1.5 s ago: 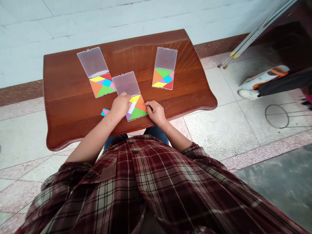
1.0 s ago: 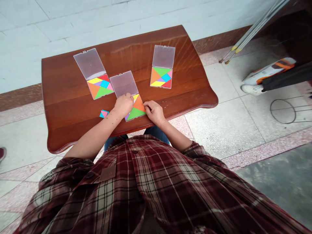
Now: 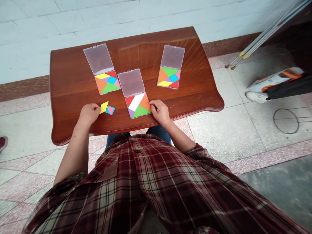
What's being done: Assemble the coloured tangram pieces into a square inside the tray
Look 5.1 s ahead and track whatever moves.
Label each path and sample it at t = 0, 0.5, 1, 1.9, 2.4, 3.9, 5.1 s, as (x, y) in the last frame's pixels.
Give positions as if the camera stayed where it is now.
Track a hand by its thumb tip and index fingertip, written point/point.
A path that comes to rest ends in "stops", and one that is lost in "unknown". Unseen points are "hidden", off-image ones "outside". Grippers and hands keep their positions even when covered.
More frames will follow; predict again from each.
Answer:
red triangle: (129, 101) (129, 101) (131, 95) (104, 105) (103, 102) stops
small purple triangle: (131, 113) (131, 113) (131, 113) (131, 113) (131, 113) (130, 114) (104, 115)
left hand: (99, 110)/(100, 112) (130, 103)/(127, 101) (129, 102)/(128, 100) (99, 108)/(100, 109) (131, 114)/(131, 112) (130, 115)/(131, 116) (126, 115)/(127, 113)
right hand: (152, 106)/(148, 106) (152, 106)/(148, 105) (153, 106)/(147, 106) (153, 106)/(148, 106) (152, 106)/(148, 105) (139, 119)/(137, 118) (147, 114)/(144, 113)

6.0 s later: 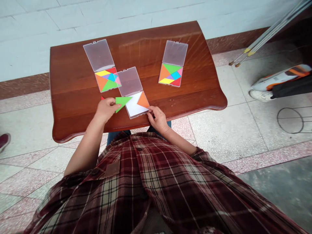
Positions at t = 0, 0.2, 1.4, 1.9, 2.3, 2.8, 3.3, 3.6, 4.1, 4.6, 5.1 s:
large green triangle: (122, 102) (103, 106) stops
large orange triangle: (143, 101) (143, 101) (145, 100) (143, 95) (141, 102) (151, 106) (150, 96) (140, 105) (144, 110) (144, 106) (143, 100)
left hand: (120, 106)/(116, 108) (103, 108)/(101, 108) (143, 104)/(140, 105) (138, 98)/(137, 98) (137, 104)/(135, 104) (141, 117)/(140, 115) (134, 118)/(135, 121) (132, 117)/(135, 118) stops
right hand: (149, 113)/(146, 109) (148, 113)/(145, 111) (148, 113)/(144, 111) (147, 113)/(144, 112) (150, 107)/(150, 105) (151, 105)/(153, 105) (150, 94)/(150, 95) (143, 101)/(142, 105) (146, 105)/(145, 109) (146, 103)/(144, 105) (147, 101)/(145, 91)

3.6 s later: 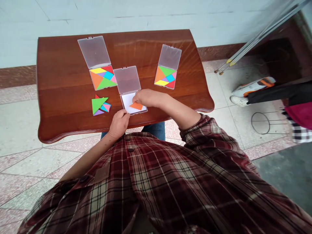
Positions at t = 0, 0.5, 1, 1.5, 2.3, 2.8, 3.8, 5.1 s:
large orange triangle: (136, 105) (140, 110) (140, 106) (140, 100) (140, 100) (139, 102) (140, 103) (141, 104)
right hand: (139, 101)/(138, 106) (142, 105)/(141, 109) (143, 103)/(140, 105) (143, 102)/(142, 91) (143, 99)/(139, 91) (144, 99)/(139, 95) (139, 106)/(136, 102) (142, 108)/(137, 103)

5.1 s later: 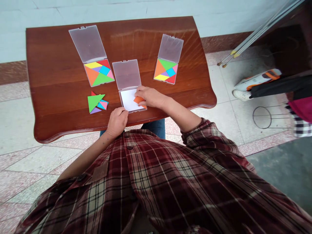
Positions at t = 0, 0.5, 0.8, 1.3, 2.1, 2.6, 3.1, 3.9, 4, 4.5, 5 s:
large green triangle: (94, 101) (94, 101) (94, 101) (94, 101) (94, 101) (95, 100) (107, 99) (135, 106) (132, 106) (135, 107) (136, 107)
left hand: (126, 115)/(128, 116) (126, 115)/(129, 113) (127, 115)/(129, 113) (127, 114)/(129, 113) (124, 114)/(127, 111) (96, 106)/(94, 96) (108, 106)/(106, 95) (128, 109)/(132, 98) (123, 106)/(127, 100) (125, 111)/(125, 113) (126, 108)/(126, 110)
right hand: (140, 105)/(136, 100) (140, 102)/(136, 97) (147, 97)/(143, 94) (151, 98)/(146, 97) (137, 104)/(136, 95) (149, 98)/(147, 93) (149, 98)/(146, 93) (151, 100)/(147, 99) stops

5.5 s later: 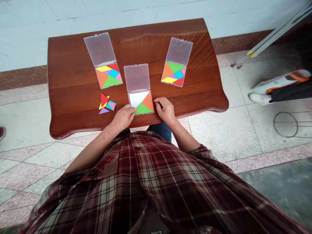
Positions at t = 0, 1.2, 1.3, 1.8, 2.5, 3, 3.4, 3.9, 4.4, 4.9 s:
yellow parallelogram: (103, 105) (103, 105) (103, 105) (103, 105) (103, 105) (103, 105) (104, 103) (105, 101) (106, 100) (119, 98)
red triangle: (104, 99) (102, 95) (101, 95) (129, 97) (136, 96) (134, 95) (131, 96) stops
left hand: (133, 114)/(136, 113) (103, 99)/(104, 98) (100, 98)/(102, 96) (127, 95)/(129, 95) (133, 95)/(133, 95) (134, 97)/(132, 95) (118, 92)/(119, 91) (104, 104)/(102, 103) (104, 105)/(102, 103) (117, 100)/(119, 98)

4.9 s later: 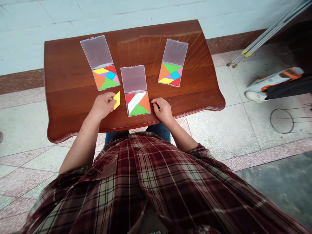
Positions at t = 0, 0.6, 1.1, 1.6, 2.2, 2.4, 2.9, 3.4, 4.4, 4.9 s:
yellow parallelogram: (117, 100) (133, 103) (136, 98) (143, 94) stops
left hand: (115, 102)/(117, 100) (129, 106)/(130, 106) (132, 98)/(135, 98) (138, 94)/(140, 95) (134, 100)/(134, 99) (133, 99)/(133, 99) (136, 99)/(136, 98) (136, 98)/(135, 99) (135, 95)/(136, 96) (136, 97)/(138, 95)

